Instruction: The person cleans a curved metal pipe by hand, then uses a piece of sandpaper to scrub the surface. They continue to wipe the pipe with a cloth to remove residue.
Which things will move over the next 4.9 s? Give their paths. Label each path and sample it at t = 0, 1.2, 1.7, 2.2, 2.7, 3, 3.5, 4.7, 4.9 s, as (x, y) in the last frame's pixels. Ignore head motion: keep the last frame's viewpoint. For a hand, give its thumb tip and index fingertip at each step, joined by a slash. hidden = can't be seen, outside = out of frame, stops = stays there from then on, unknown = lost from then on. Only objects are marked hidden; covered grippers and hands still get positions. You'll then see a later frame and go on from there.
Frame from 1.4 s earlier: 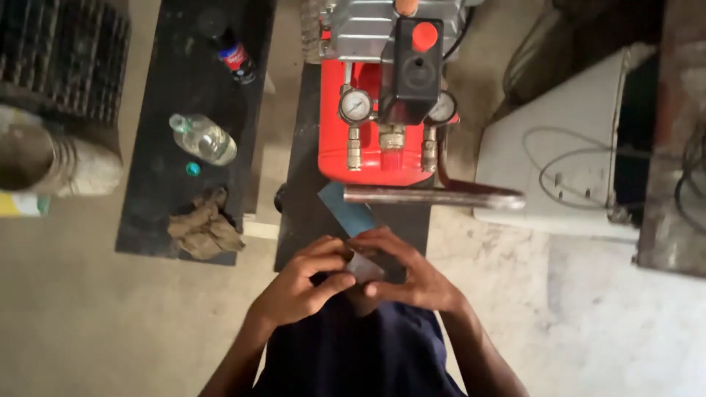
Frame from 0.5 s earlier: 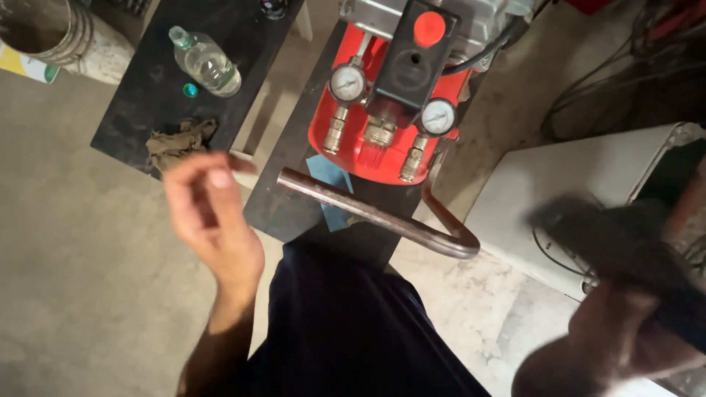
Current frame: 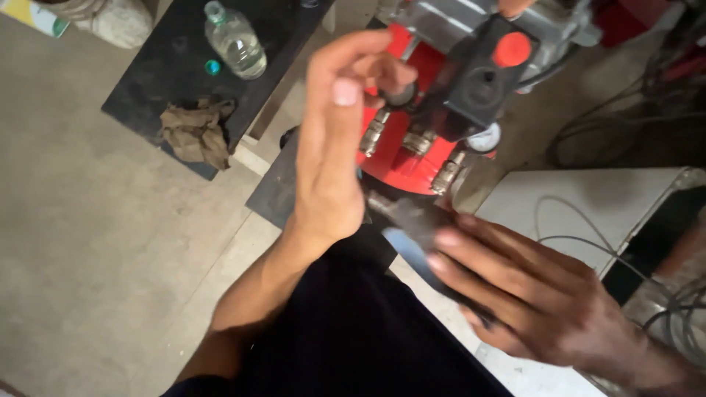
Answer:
folded grey sandpaper: (425, 245) (396, 216) (362, 209) (333, 205) (377, 225) (317, 191) (347, 205) (300, 219) (322, 247)
left hand: (346, 95)/(386, 45) (180, 209)/outside (88, 216)/(198, 52) (91, 228)/(178, 85) (73, 258)/(152, 115) (88, 240)/(177, 94) (86, 259)/(168, 111) (277, 208)/(306, 215) (333, 279)/(342, 196)
right hand: (461, 297)/(436, 255) (454, 252)/(393, 209) (418, 241)/(364, 184) (399, 251)/(347, 188) (451, 284)/(397, 215) (375, 230)/(320, 174) (412, 250)/(351, 187) (568, 318)/(563, 284) (496, 277)/(499, 219)

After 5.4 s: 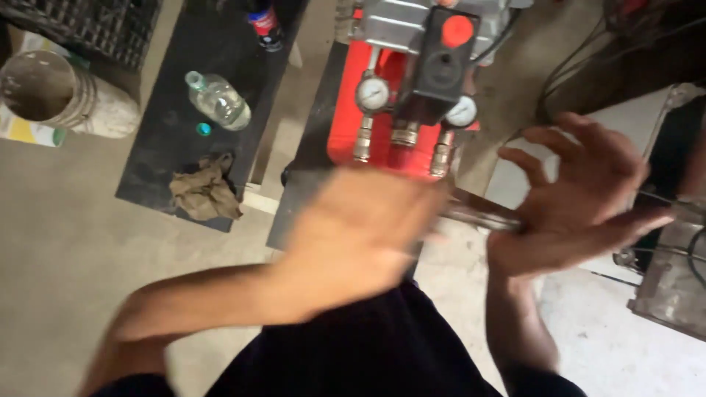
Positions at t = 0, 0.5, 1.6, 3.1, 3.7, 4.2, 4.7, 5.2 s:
folded grey sandpaper: (389, 221) (430, 206) (401, 187) (504, 223) (439, 202) (514, 226) (392, 214) (445, 236)
left hand: (428, 209)/(445, 185) (467, 222)/(421, 184) (423, 189)/(386, 193) (528, 226)/(483, 220) (442, 198)/(442, 202) (532, 229)/(491, 219) (414, 214)/(404, 184) (504, 334)/(471, 229)
right hand: (664, 221)/(594, 132) (685, 252)/(590, 159) (673, 264)/(541, 224) (663, 235)/(549, 220) (663, 216)/(551, 204) (664, 224)/(552, 199) (653, 215)/(555, 203) (669, 229)/(549, 199)

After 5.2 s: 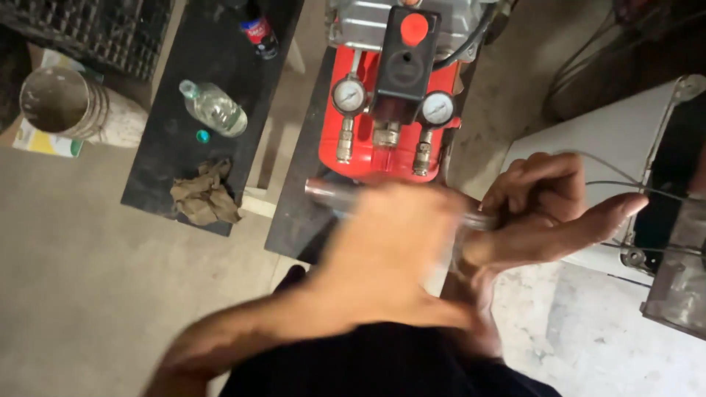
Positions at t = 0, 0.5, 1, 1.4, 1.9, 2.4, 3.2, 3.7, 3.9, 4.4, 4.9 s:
folded grey sandpaper: (421, 234) (477, 256) (389, 211) (323, 186) (253, 160) (337, 232) (283, 206) (335, 231) (332, 221) (307, 203) (346, 225)
left hand: (485, 334)/(454, 227) (452, 230)/(492, 205) (422, 253)/(445, 216) (408, 220)/(455, 186) (245, 177)/(247, 133) (261, 207)/(328, 185) (246, 210)/(278, 192) (313, 233)/(285, 199) (305, 220)/(289, 209) (297, 208)/(295, 192) (332, 233)/(336, 200)
right hand: (633, 219)/(518, 192) (640, 220)/(528, 187) (639, 203)/(531, 191) (641, 210)/(530, 200) (614, 207)/(513, 198) (602, 207)/(519, 204) (469, 283)/(463, 278) (369, 203)/(336, 197) (360, 209)/(350, 191) (328, 218)/(334, 194) (343, 248)/(363, 218)

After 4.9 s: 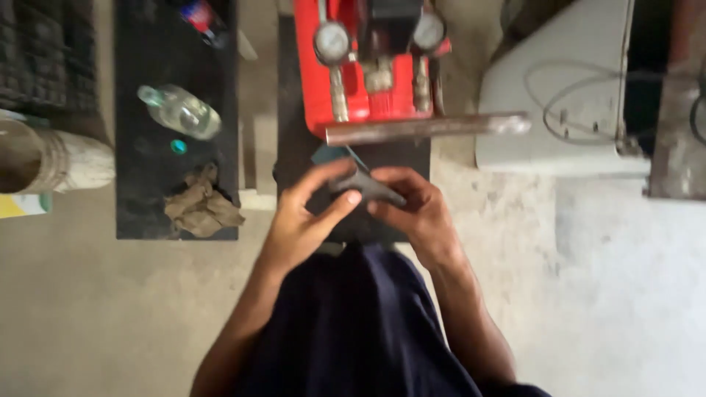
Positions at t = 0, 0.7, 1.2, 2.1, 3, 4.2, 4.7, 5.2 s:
folded grey sandpaper: (366, 187) (359, 180) (327, 197) (375, 175) hidden (422, 156) (445, 157) (415, 158)
left hand: (357, 197)/(350, 164) (325, 210)/(322, 195) (305, 178)/(325, 172) (372, 143)/outside (407, 181)/outside (314, 126)/outside (301, 129)/outside (279, 145)/(340, 3)
right hand: (368, 211)/(379, 177) (388, 171)/(390, 151) (342, 198)/(358, 181) (359, 196)/(337, 199) (433, 179)/(432, 188) (399, 132)/(441, 138) (476, 136)/(502, 144) (449, 134)/(464, 149)

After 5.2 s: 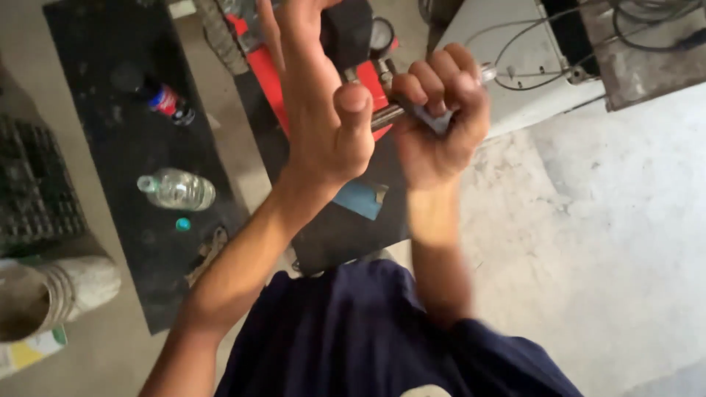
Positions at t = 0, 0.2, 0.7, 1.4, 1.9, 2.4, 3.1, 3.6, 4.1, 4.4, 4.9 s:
folded grey sandpaper: (432, 115) (454, 101) (446, 109) (356, 196) (397, 214) (431, 170) (410, 112) (391, 102) (404, 96) (395, 96) (402, 117)
left hand: (352, 101)/outside (345, 85)/outside (202, 122)/(255, 31) (177, 124)/(218, 97) (362, 138)/(344, 115) (312, 144)/(309, 114) (309, 124)/(328, 111) (333, 133)/(338, 116) stops
right hand: (457, 80)/(471, 92) (440, 88)/(448, 102) (423, 94)/(434, 98) (371, 205)/(357, 173) (390, 212)/(400, 201) (426, 162)/(443, 172) (378, 173)/(368, 137) (373, 159)/(351, 119) (387, 140)/(361, 114) (387, 148)/(355, 120) (378, 164)/(359, 135)

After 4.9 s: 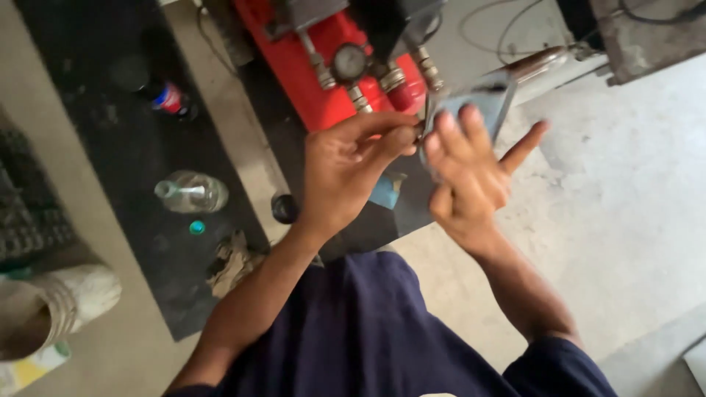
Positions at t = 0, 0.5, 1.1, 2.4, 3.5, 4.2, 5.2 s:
folded grey sandpaper: (469, 116) (512, 165) (438, 153) (419, 141) (457, 101) (458, 107) (448, 112)
left hand: (408, 136)/(408, 121) (412, 134)/(413, 120) (414, 131)/(413, 119) (402, 133)/(402, 92) (423, 120)/(417, 122) (419, 129)/(411, 130) (411, 130)/(402, 134)
right hand: (445, 165)/(420, 137) (511, 202)/(501, 185) (430, 198)/(422, 166) (426, 139)/(414, 128) (457, 169)/(435, 135) (445, 170)/(432, 124) (437, 187)/(422, 140)

